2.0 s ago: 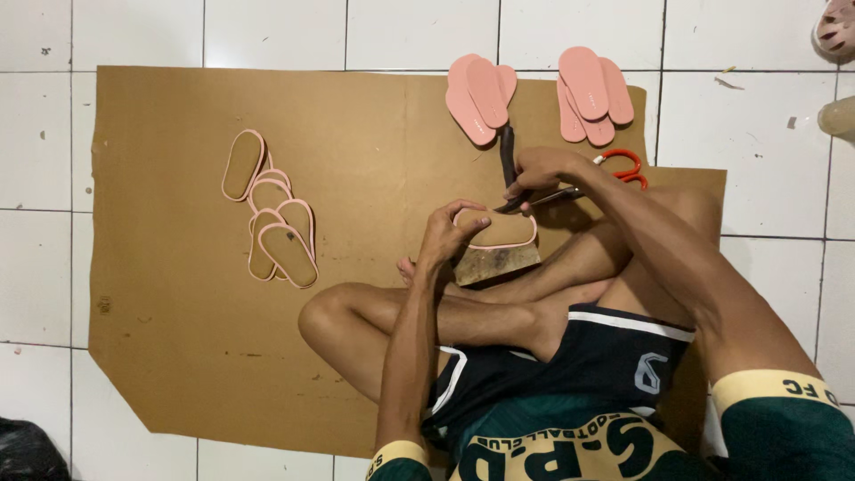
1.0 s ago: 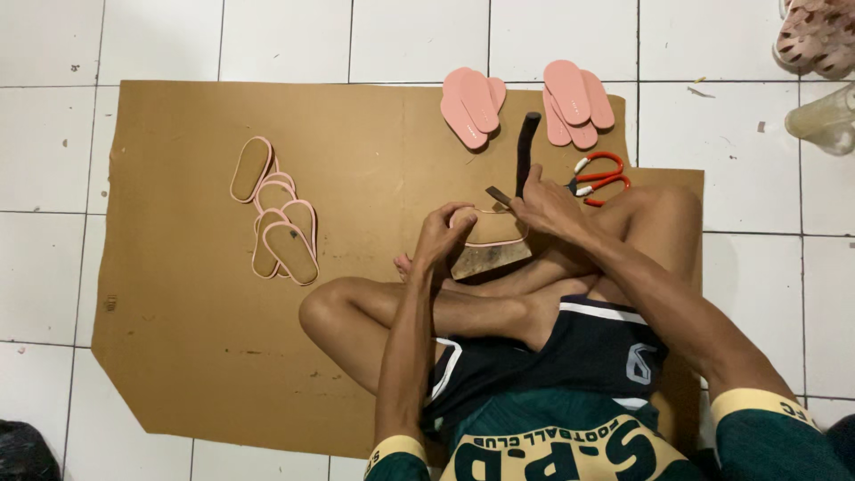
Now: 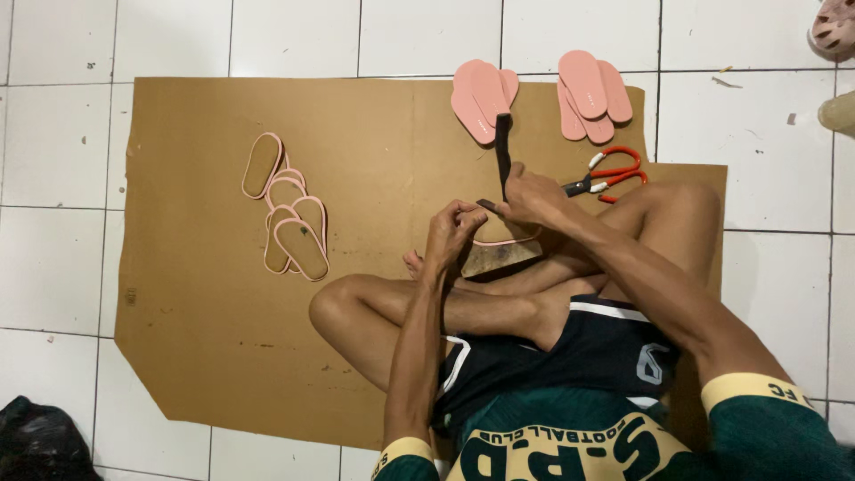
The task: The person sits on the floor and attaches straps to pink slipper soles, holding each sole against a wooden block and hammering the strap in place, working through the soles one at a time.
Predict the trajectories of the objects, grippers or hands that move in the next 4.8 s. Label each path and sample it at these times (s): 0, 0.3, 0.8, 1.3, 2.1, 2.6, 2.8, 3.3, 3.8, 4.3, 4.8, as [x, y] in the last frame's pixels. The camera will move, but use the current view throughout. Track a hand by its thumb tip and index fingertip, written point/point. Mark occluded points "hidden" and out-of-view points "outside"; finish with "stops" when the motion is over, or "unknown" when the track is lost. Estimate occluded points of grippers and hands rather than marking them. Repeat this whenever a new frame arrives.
dark metal cobbler's hammer: [505, 170] [503, 174] [501, 179] [496, 175] [500, 184] [505, 179] [504, 188] [500, 178] [508, 178] [502, 190] [509, 173]
tan slipper sole with pink trim: [502, 227] [499, 227] [499, 231] [502, 231] [503, 242] [504, 242] [503, 245] [501, 243] [499, 247] [495, 255] [494, 245]
right hand: [498, 206]/[525, 174] [504, 216]/[524, 181] [502, 216]/[518, 180] [495, 212]/[515, 180] [504, 221]/[519, 184] [501, 217]/[520, 179] [506, 223]/[520, 182] [503, 213]/[515, 171] [507, 208]/[518, 168] [512, 216]/[513, 174] [508, 209]/[524, 168]

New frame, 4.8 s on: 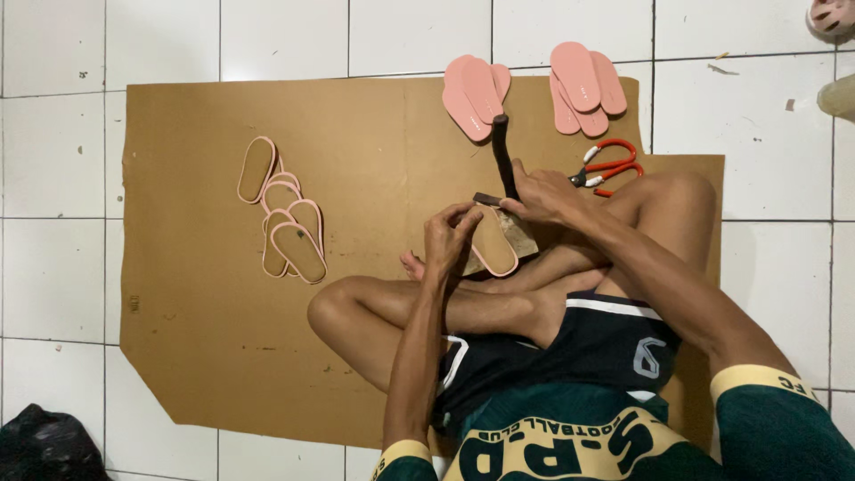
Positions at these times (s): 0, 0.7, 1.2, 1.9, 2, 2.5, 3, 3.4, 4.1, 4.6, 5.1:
dark metal cobbler's hammer: [505, 168] [503, 172] [505, 170] [507, 168] [506, 167] [497, 186] [503, 173] [508, 169] [502, 172] [509, 164] [503, 180]

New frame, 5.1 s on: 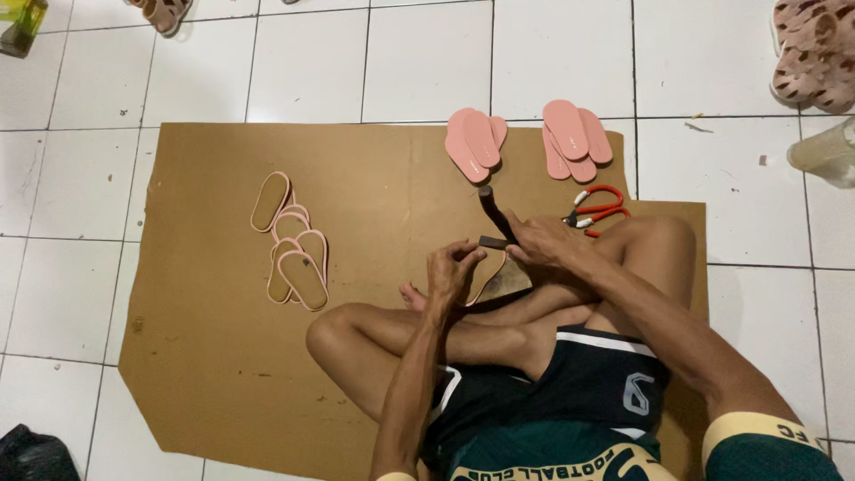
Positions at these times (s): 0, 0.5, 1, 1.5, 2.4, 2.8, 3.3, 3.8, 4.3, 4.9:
dark metal cobbler's hammer: [500, 220] [495, 214] [501, 207] [498, 222] [490, 213] [546, 209] [564, 227] [567, 218] [529, 212] [496, 216]
right hand: [508, 249]/[509, 209] [503, 244]/[504, 207] [509, 235]/[506, 199] [509, 243]/[508, 212] [500, 236]/[496, 198] [521, 245]/[529, 226] [518, 253]/[527, 250] [520, 242]/[537, 232] [511, 245]/[539, 227] [509, 247]/[515, 212]

